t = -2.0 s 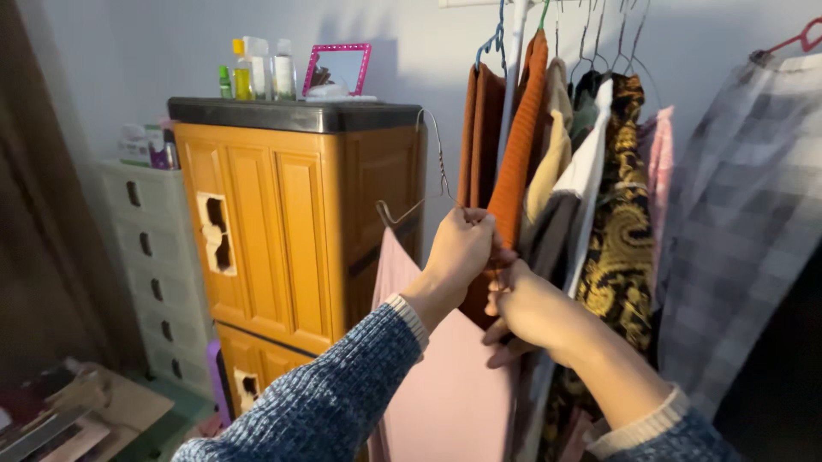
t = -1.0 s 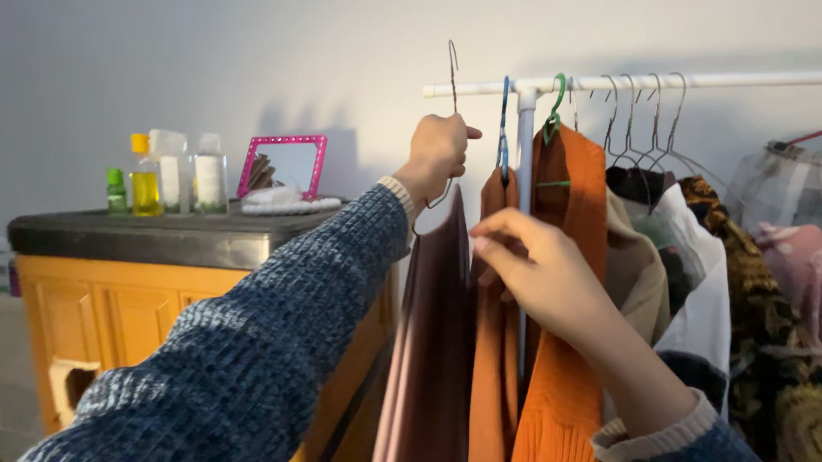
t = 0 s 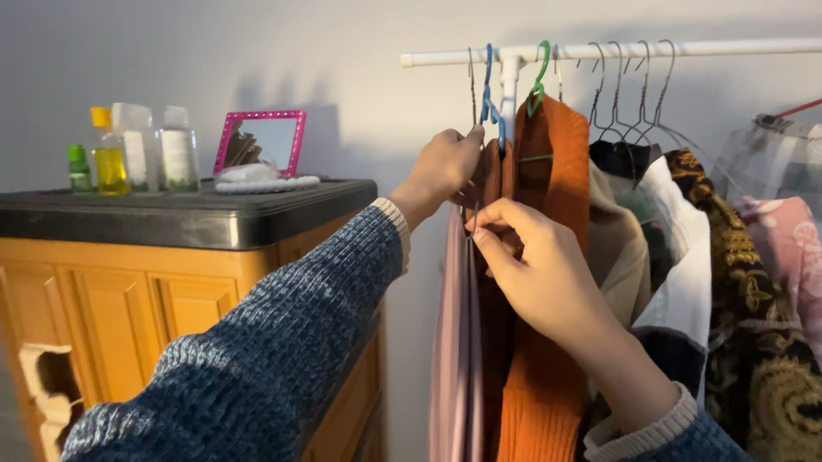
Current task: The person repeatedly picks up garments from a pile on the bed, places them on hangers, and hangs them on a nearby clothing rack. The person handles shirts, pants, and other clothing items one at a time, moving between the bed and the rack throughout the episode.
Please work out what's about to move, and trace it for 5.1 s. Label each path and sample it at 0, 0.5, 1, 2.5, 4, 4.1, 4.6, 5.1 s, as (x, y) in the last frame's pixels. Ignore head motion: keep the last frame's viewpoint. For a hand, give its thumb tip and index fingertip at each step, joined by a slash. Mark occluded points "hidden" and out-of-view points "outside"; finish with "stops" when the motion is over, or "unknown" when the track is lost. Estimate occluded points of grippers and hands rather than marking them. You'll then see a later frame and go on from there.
pink cloth on wire hanger: (457, 340) (448, 417) (448, 417) hidden hidden hidden hidden hidden
left hand: (476, 128)/(476, 164) (422, 235)/(427, 255) (420, 377)/(414, 389) unknown
right hand: (479, 237)/(478, 229) (499, 306)/(520, 272) (519, 397)/(541, 361) unknown

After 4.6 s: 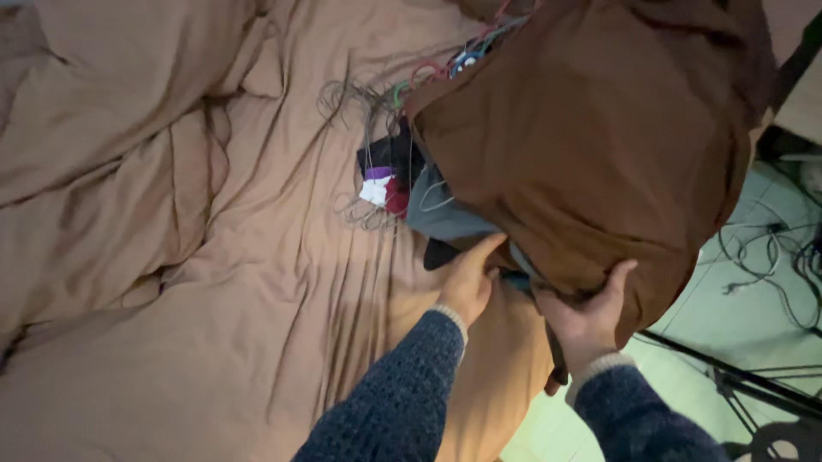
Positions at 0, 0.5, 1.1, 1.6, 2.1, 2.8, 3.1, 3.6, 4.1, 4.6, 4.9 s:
brown garment on blue hanger: (597, 148) (593, 144) (582, 156) (549, 203) (500, 260) (473, 319) (456, 341) (472, 364) (472, 364) (456, 351) (442, 394)
pile of clothes with hangers: (546, 186) (543, 175) (535, 184) (499, 226) (450, 288) (418, 346) (404, 374) (360, 439) stops
left hand: (495, 238)/(499, 234) (501, 222)/(490, 205) (481, 263)/(480, 223) (437, 307)/(447, 271) (392, 363)/(402, 324) (359, 455)/(371, 414) outside/(306, 455) (326, 385)/(300, 379) (338, 392)/(320, 391) (337, 399)/(326, 396) (335, 408)/(325, 412)
right hand: (632, 257)/(576, 251) (530, 283)/(578, 233) (530, 289)/(557, 252) (542, 316)/(526, 299) (493, 374)/(476, 349) outside/(437, 444) outside (369, 389)/(381, 335) (366, 356)/(385, 318) (370, 289)/(365, 267) (356, 283)/(356, 272)

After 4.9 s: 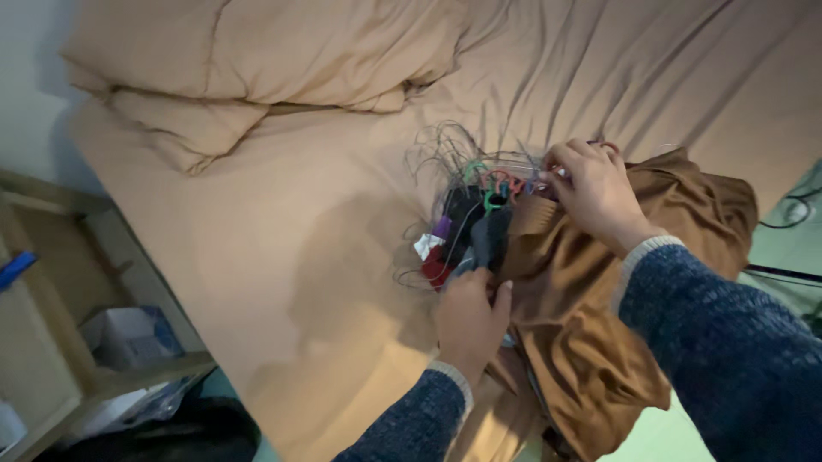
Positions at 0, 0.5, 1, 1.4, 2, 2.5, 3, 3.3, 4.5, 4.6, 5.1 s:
brown garment on blue hanger: (610, 295) (650, 352) (670, 397) (682, 404) (687, 399) (676, 387) outside outside hidden hidden hidden
left hand: (508, 282)/(493, 285) (563, 333)/(555, 322) (598, 356)/(573, 339) (662, 335)/(650, 305) (563, 299)/(559, 300) (524, 297)/(519, 289) (557, 334)/(525, 291) (543, 334)/(514, 295) unknown
right hand: (548, 178)/(549, 169) (737, 236)/(742, 220) outside/(807, 261) (790, 313)/(785, 295) (653, 299)/(671, 257) (731, 317)/(744, 324) outside outside unknown

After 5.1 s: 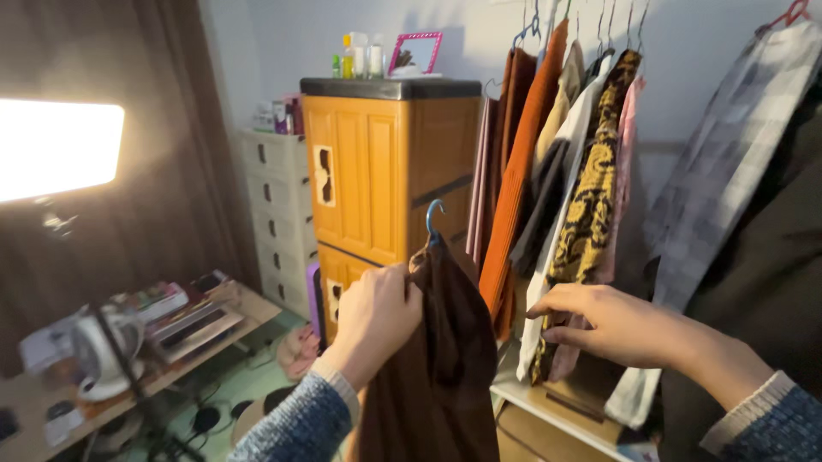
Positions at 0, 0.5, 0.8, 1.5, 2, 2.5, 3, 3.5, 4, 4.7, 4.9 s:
brown garment on blue hanger: (430, 366) (437, 245) (447, 198) (475, 141) (475, 144) (475, 144) (482, 137) (482, 137) (482, 137) hidden hidden
left hand: (414, 280)/(403, 288) (438, 164)/(431, 170) (451, 115)/(447, 118) (491, 50)/(489, 49) (513, 52)/(503, 52) (508, 50)/(494, 55) (485, 81)/(475, 81) (446, 162)/(442, 163) (375, 256)/(371, 259) outside outside
right hand: (540, 336)/(527, 312) (506, 202)/(499, 189) (504, 141)/(501, 133) (518, 42)/(521, 41) (522, 50)/(522, 43) (514, 65)/(517, 49) (507, 103)/(507, 80) (482, 169)/(479, 144) (429, 258)/(421, 237) outside outside

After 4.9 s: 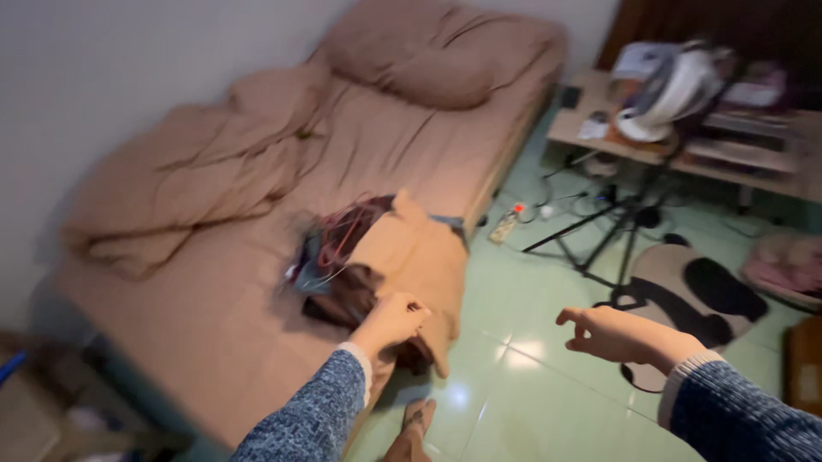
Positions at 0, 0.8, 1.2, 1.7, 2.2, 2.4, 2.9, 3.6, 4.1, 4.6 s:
tan cloth on wire hanger: (411, 269) (411, 269) (408, 255) (405, 245) (452, 256) (466, 260) (508, 227) (625, 300) outside outside
left hand: (428, 313)/(425, 316) (325, 289)/(309, 278) (339, 287)/(332, 297) (345, 263)/(340, 272) (400, 251)/(399, 265) (410, 258)/(411, 267) (524, 292)/(526, 262) (686, 279)/(692, 260) outside outside
right hand: (571, 346)/(563, 325) (401, 298)/(399, 288) (393, 285)/(395, 277) (377, 240)/(384, 231) (446, 217)/(438, 225) (491, 224)/(481, 233) (566, 217)/(548, 222) (779, 249)/(747, 253) outside unknown

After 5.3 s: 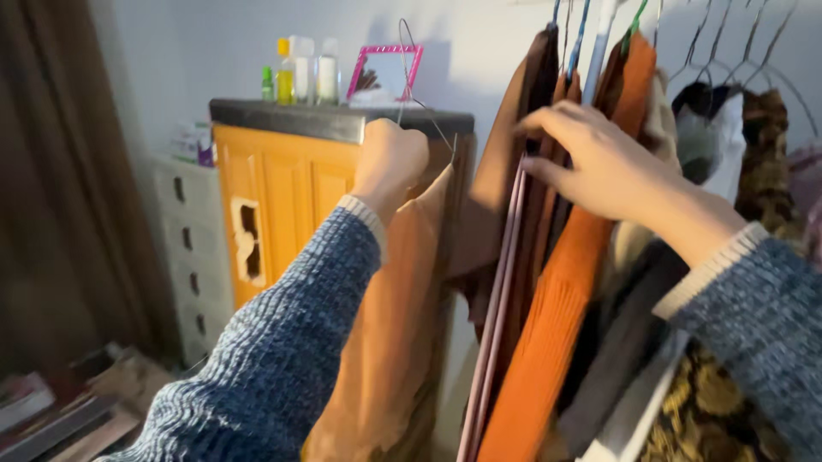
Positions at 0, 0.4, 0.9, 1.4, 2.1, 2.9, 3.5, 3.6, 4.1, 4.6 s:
tan cloth on wire hanger: (392, 321) (449, 220) (459, 200) (473, 212) (451, 293) (451, 293) hidden hidden hidden hidden
left hand: (409, 143)/(409, 152) (499, 44)/(477, 73) (529, 36)/(513, 83) (539, 49)/(566, 86) (507, 150)/(489, 170) (375, 455)/outside outside outside unknown
right hand: (523, 168)/(518, 132) (522, 82)/(525, 45) (541, 80)/(544, 50) (544, 104)/(549, 69) (536, 173)/(526, 118) outside/(366, 416) outside outside unknown

